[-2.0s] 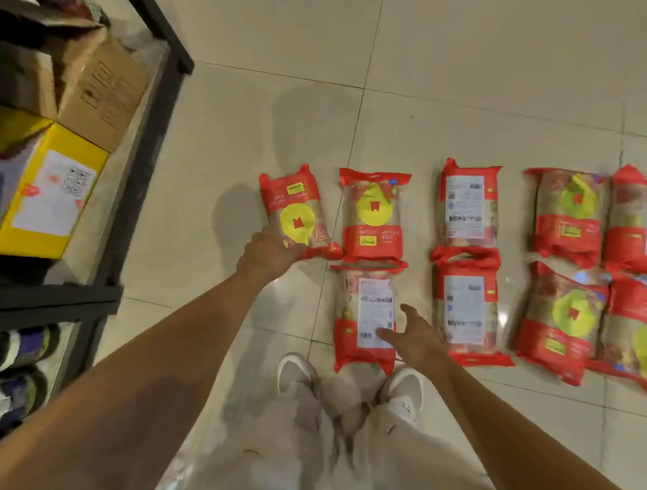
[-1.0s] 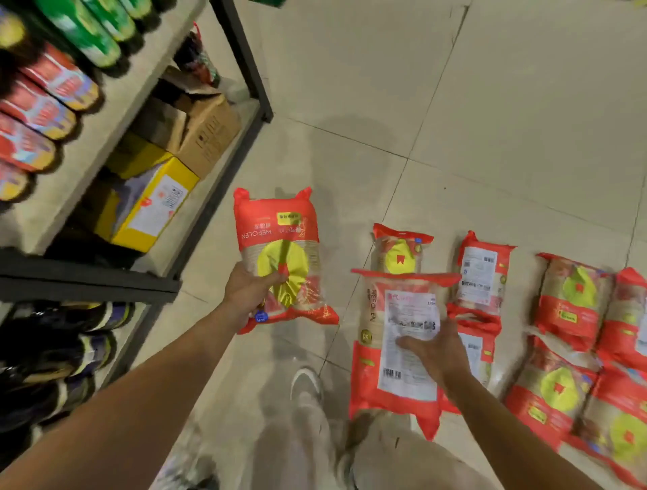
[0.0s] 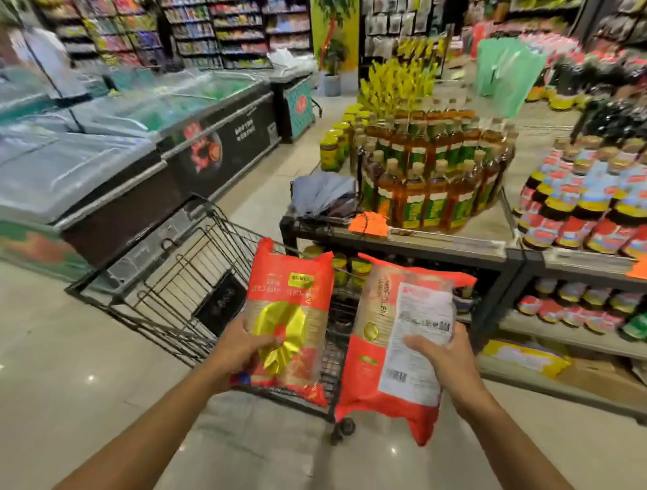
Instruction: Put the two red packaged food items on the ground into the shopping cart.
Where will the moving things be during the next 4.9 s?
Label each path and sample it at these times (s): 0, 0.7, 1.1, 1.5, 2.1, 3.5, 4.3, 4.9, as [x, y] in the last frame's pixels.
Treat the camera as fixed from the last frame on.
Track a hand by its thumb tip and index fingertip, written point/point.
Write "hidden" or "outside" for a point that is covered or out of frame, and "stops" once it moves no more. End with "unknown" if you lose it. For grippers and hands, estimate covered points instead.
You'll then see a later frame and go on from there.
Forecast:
red food package: [286, 321] [222, 279] [265, 304] [272, 321] [227, 277] hidden hidden hidden
red food package: [402, 343] [284, 293] [298, 318] [305, 326] stops
left hand: [287, 343]/[274, 323] [221, 285]/[217, 282] [262, 308]/[253, 305] [263, 324]/[261, 319] [252, 252]/[261, 234] outside outside outside
right hand: [403, 343]/[417, 321] [286, 286]/[300, 283] [299, 316]/[305, 314] [305, 321]/[324, 324] [268, 258]/[295, 245] unknown

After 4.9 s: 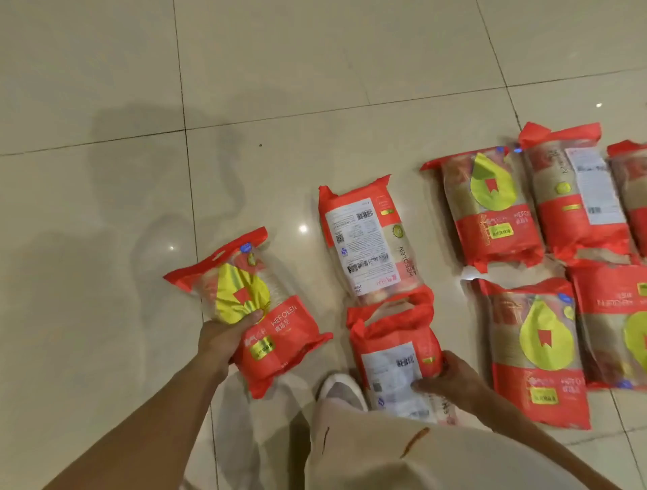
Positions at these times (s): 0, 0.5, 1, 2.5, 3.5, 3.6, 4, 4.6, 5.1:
red food package: [251, 308] outside hidden hidden hidden hidden hidden hidden hidden
red food package: [402, 369] outside hidden hidden hidden hidden hidden hidden hidden
right hand: [413, 394]/[423, 371] outside unknown

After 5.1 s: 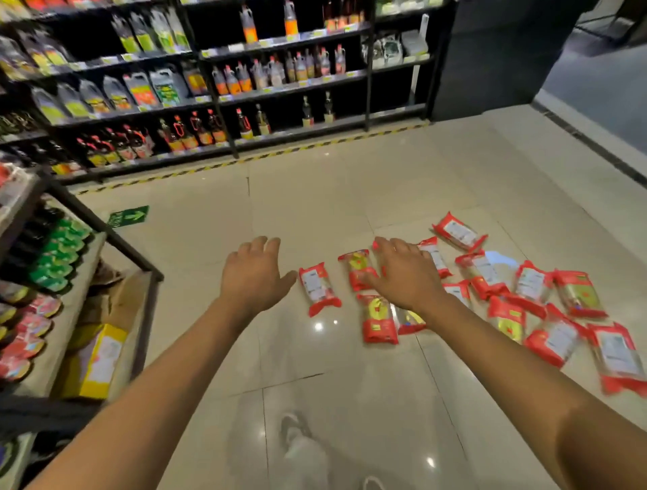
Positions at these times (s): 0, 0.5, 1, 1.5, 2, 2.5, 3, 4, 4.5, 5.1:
red food package: [318, 288] [318, 288] [318, 288] [318, 286] [287, 207] [142, 178] outside hidden outside outside
red food package: [377, 317] [377, 317] [377, 317] [373, 308] [363, 209] [250, 156] outside outside outside outside
left hand: [296, 270]/[275, 237] [308, 227]/[302, 212] [325, 278]/[313, 281] [323, 286]/[315, 290] [291, 211]/[276, 209] [156, 186]/[128, 183] outside unknown
right hand: [359, 271]/[378, 237] [348, 231]/[365, 217] [374, 301]/[387, 299] [375, 313]/[382, 310] [357, 204]/[372, 197] [247, 151]/[257, 129] outside outside outside outside

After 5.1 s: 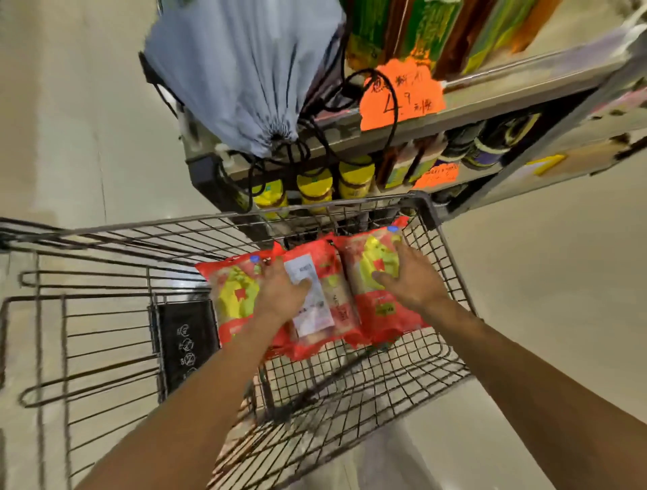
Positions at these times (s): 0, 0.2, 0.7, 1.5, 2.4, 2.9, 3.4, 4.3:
left hand: [306, 280]/[282, 261] [316, 265]/[294, 218] unknown
right hand: [370, 273]/[392, 246] [375, 268]/[404, 218] unknown

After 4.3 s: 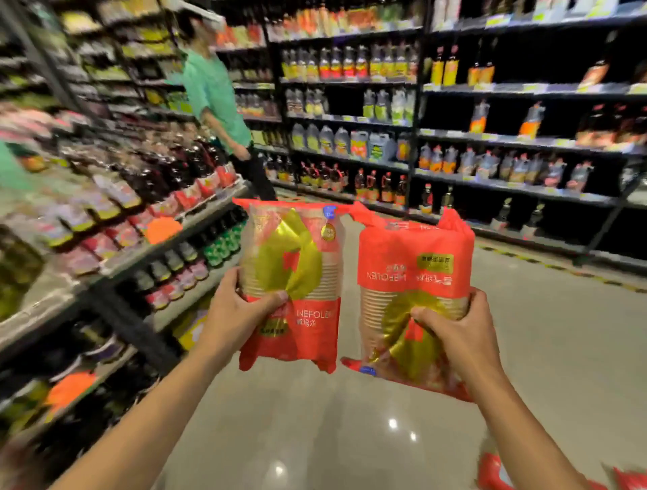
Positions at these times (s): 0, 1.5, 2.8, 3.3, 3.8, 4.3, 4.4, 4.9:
red food package: [293, 283] outside outside stops
red food package: [414, 298] outside outside stops
left hand: [286, 296]/[262, 273] outside outside outside unknown
right hand: [411, 311]/[445, 290] outside outside outside unknown

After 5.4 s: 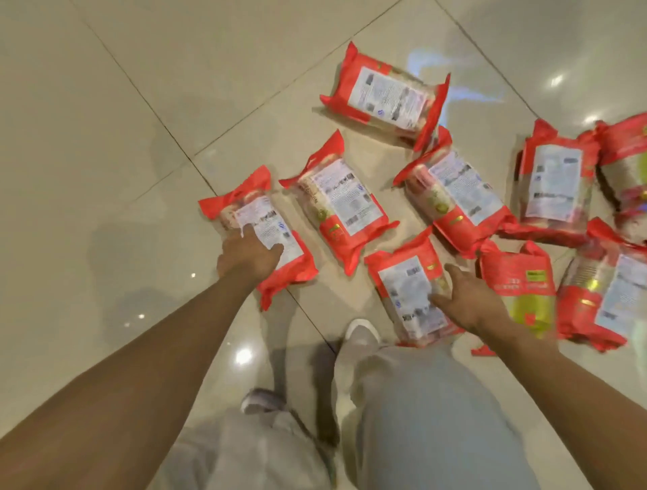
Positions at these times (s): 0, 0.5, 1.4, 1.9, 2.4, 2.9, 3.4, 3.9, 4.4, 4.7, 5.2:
red food package: [414, 291] [413, 275] hidden hidden hidden hidden hidden hidden hidden hidden hidden
left hand: [280, 243]/[248, 226] [269, 241]/[254, 248] unknown
right hand: [428, 297]/[447, 269] [412, 293]/[435, 274] unknown

